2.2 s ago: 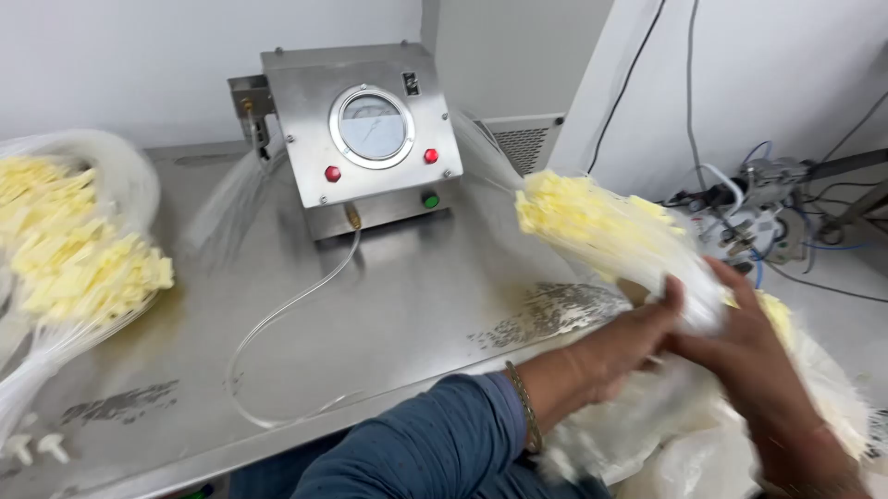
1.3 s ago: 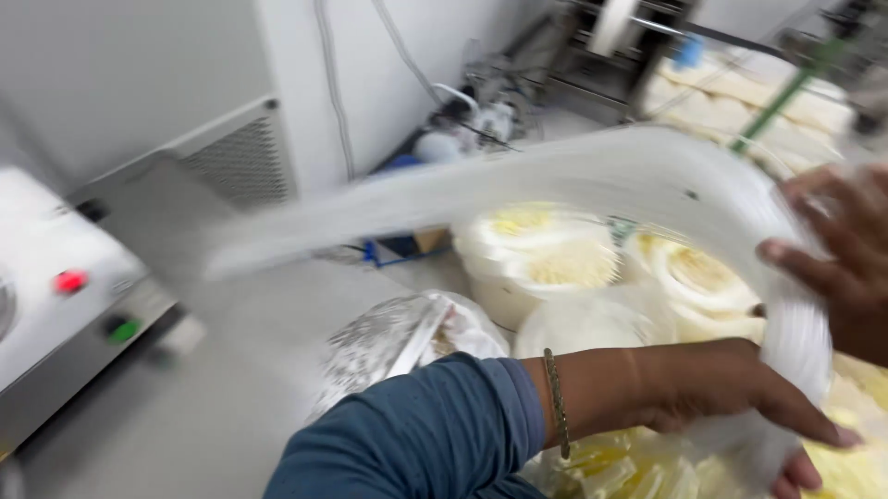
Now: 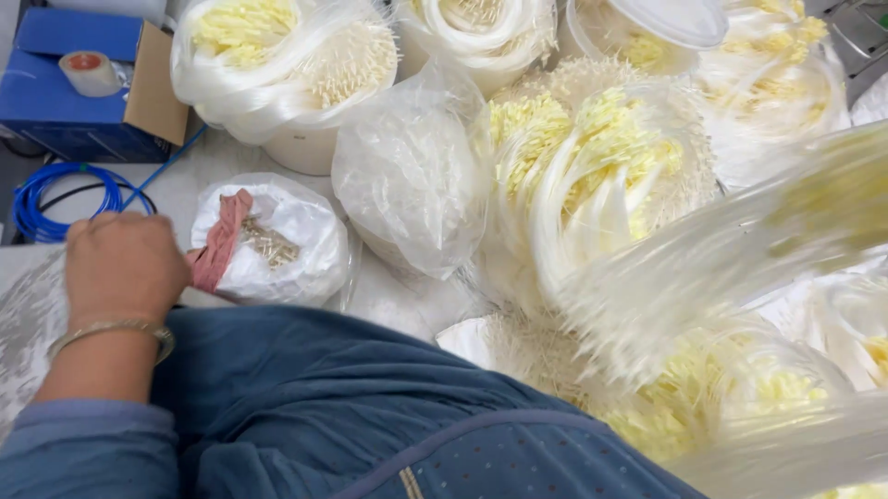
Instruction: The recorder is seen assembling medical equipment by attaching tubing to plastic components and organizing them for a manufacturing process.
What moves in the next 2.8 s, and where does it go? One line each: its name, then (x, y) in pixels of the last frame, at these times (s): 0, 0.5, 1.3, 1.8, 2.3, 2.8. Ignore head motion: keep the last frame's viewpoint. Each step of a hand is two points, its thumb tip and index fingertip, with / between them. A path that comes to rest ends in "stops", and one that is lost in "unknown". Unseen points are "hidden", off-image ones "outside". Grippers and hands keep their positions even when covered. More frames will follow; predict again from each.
left hand: (159, 238)/(153, 247) (133, 255)/(124, 271) (19, 423)/outside unknown

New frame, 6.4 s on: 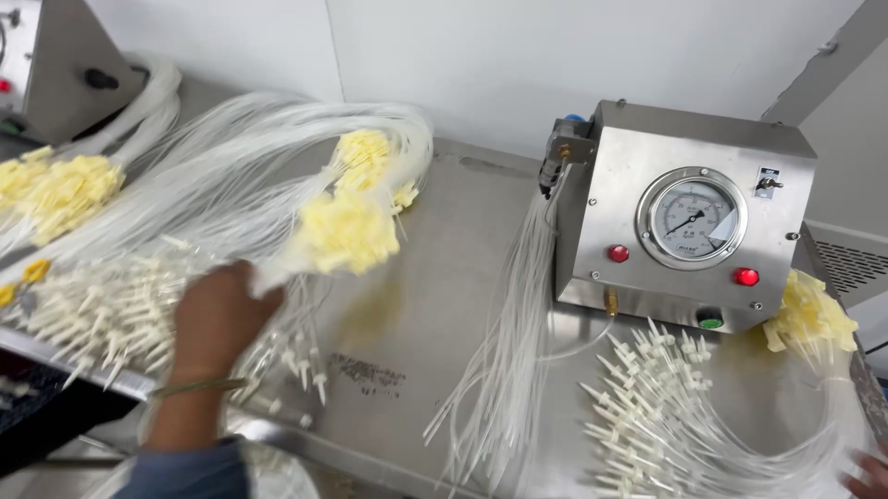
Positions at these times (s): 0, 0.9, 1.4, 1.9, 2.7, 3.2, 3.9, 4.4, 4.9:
clear tubing bundle with yellow clamps: (347, 231) (781, 225) outside outside (876, 158) (780, 211) (861, 256) stops
yellow-handled scissors: (31, 277) hidden hidden hidden hidden hidden hidden hidden (378, 134)
left hand: (280, 295)/(246, 279) (564, 272)/(547, 188) (539, 177)/(543, 156) (253, 127)/(242, 130) (515, 216)/(507, 214) (504, 210)/(485, 204) (348, 173)/(349, 169) (400, 138)/(408, 134) (411, 220)/(434, 218)
right hand: (837, 452)/(832, 431) outside unknown

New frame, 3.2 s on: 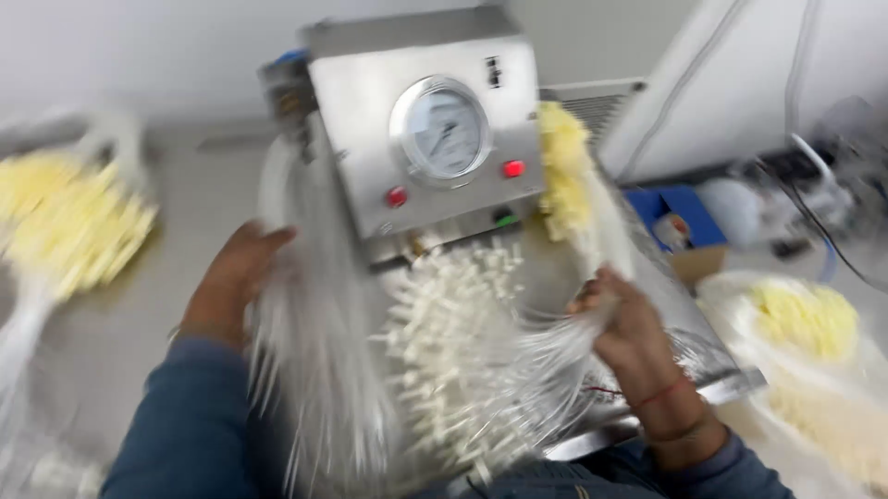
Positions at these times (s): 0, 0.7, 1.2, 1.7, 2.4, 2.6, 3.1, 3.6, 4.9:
clear tubing bundle with yellow clamps: (559, 139) (638, 161) (638, 161) (638, 161) (638, 161) (616, 171) (606, 176) (611, 177) (581, 192)
yellow-handled scissors: hidden hidden hidden (70, 227) (753, 399) (776, 327) (722, 318) (710, 313) (701, 366)
left hand: (294, 233)/(275, 228) (76, 253)/(74, 247) (115, 186)/(126, 176) (122, 337)/(160, 316) (750, 331)/(758, 326) (648, 187)/(612, 197) (622, 234)/(614, 233) (629, 240)/(611, 231) (603, 257)/(551, 229)
right hand: (617, 279)/(611, 277) (682, 296)/(671, 286) (883, 367)/outside (835, 357)/(858, 325) (696, 417)/(677, 387) (726, 340)/(696, 339) (705, 322)/(682, 348) (701, 322)/(684, 348) (700, 360)/(672, 392)

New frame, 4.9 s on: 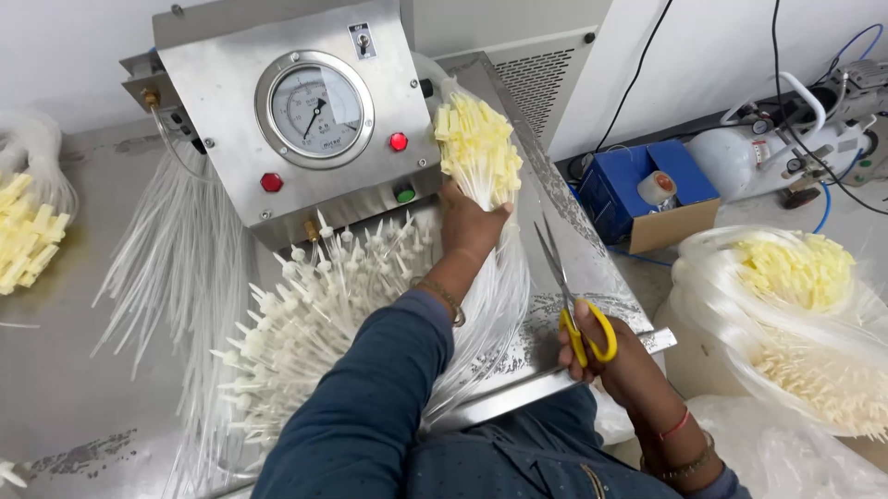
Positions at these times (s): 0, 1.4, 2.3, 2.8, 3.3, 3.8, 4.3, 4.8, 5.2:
clear tubing bundle with yellow clamps: (472, 134) (475, 137) (476, 136) (478, 132) (478, 132) (508, 137) (538, 155) (526, 161) (501, 122)
yellow-handled scissors: (570, 302) (559, 291) (560, 305) (307, 338) outside stops
left hand: (509, 206)/(456, 180) (513, 217)/(473, 192) (512, 219)/(471, 191) (247, 274)/(249, 281) (216, 307)/(158, 266) (512, 212)/(514, 207) (502, 269)/(495, 254) (466, 262)/(455, 253) (484, 333)/(462, 253)
right hand: (587, 301)/(565, 338) (570, 296)/(563, 332) (551, 345)/(552, 344) (537, 271)/(530, 252) (576, 231)/(576, 225) (514, 226)/(513, 219) (750, 453)/(743, 445) outside (761, 382)/(759, 371)

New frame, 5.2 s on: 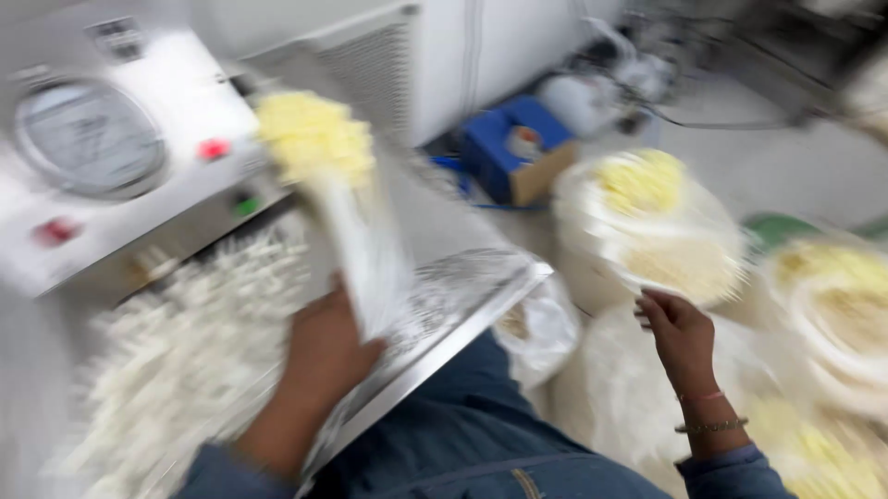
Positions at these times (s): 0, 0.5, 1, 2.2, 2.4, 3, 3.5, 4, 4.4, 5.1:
clear tubing bundle with yellow clamps: (330, 159) (330, 159) (330, 159) (305, 167) (353, 173) (374, 184) (386, 204) stops
clear tubing bundle with yellow clamps: (308, 134) (277, 155) (234, 123) (249, 151) (317, 158) (361, 182) (276, 237) stops
clear tube with white spike and drip chamber: hidden hidden hidden hidden hidden hidden hidden (197, 479) (261, 415) (265, 431)
left hand: (383, 348)/(336, 274) (390, 312)/(367, 271) (328, 336)/(322, 285) (340, 400)/(274, 328) (289, 381)/(277, 307) (127, 497)/(74, 424) outside outside (167, 487)/(186, 459) (208, 479)/(210, 463)
right hand: (647, 304)/(645, 294) (357, 220)/(320, 237) (340, 184)/(303, 195) (365, 243)/(333, 237) (407, 260)/(372, 234) (400, 316)/(372, 252) (210, 461)/(180, 433) (181, 485)/(139, 494) (274, 405)/(234, 418) (244, 437)/(226, 420)

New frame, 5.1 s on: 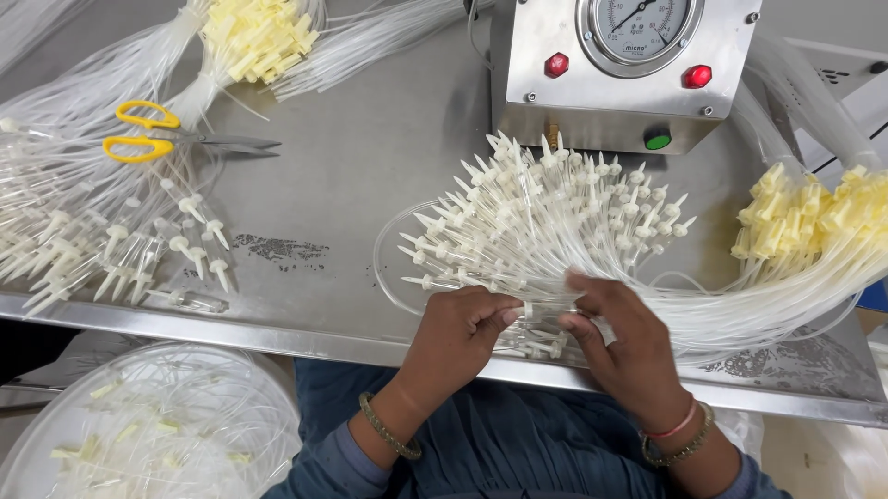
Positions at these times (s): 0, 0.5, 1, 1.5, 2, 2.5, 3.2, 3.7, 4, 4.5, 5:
clear pressure tester hose: (377, 256) (366, 244) (371, 233) (374, 232) (377, 230) (373, 234) (359, 239) (373, 253) (376, 255) (365, 250) (366, 253)
clear tube with white spike and drip chamber: (544, 312) (539, 304) (543, 312) (544, 312) (544, 310) (542, 310) (541, 387) (521, 382) stops
clear tube with white spike and drip chamber: hidden hidden hidden hidden hidden hidden hidden (532, 271) (526, 300) (522, 303) (520, 322)
left hand: (520, 318)/(518, 305) (508, 308)/(508, 304) (527, 309)/(521, 309) (527, 309)/(521, 310) (529, 306)/(523, 308) (524, 308)/(518, 307) (462, 279)/(463, 270) (473, 297)/(485, 285) (494, 309)/(502, 291) (490, 309)/(495, 298) (500, 325)/(500, 315)
right hand: (569, 313)/(566, 290) (590, 293)/(585, 292) (576, 308)/(568, 307) (571, 309)/(567, 306) (572, 308)/(568, 306) (574, 306)/(571, 305) (597, 370)/(585, 332) (566, 271)/(541, 255) (578, 301)/(548, 285) (567, 298)/(555, 284) (554, 340)/(547, 331)

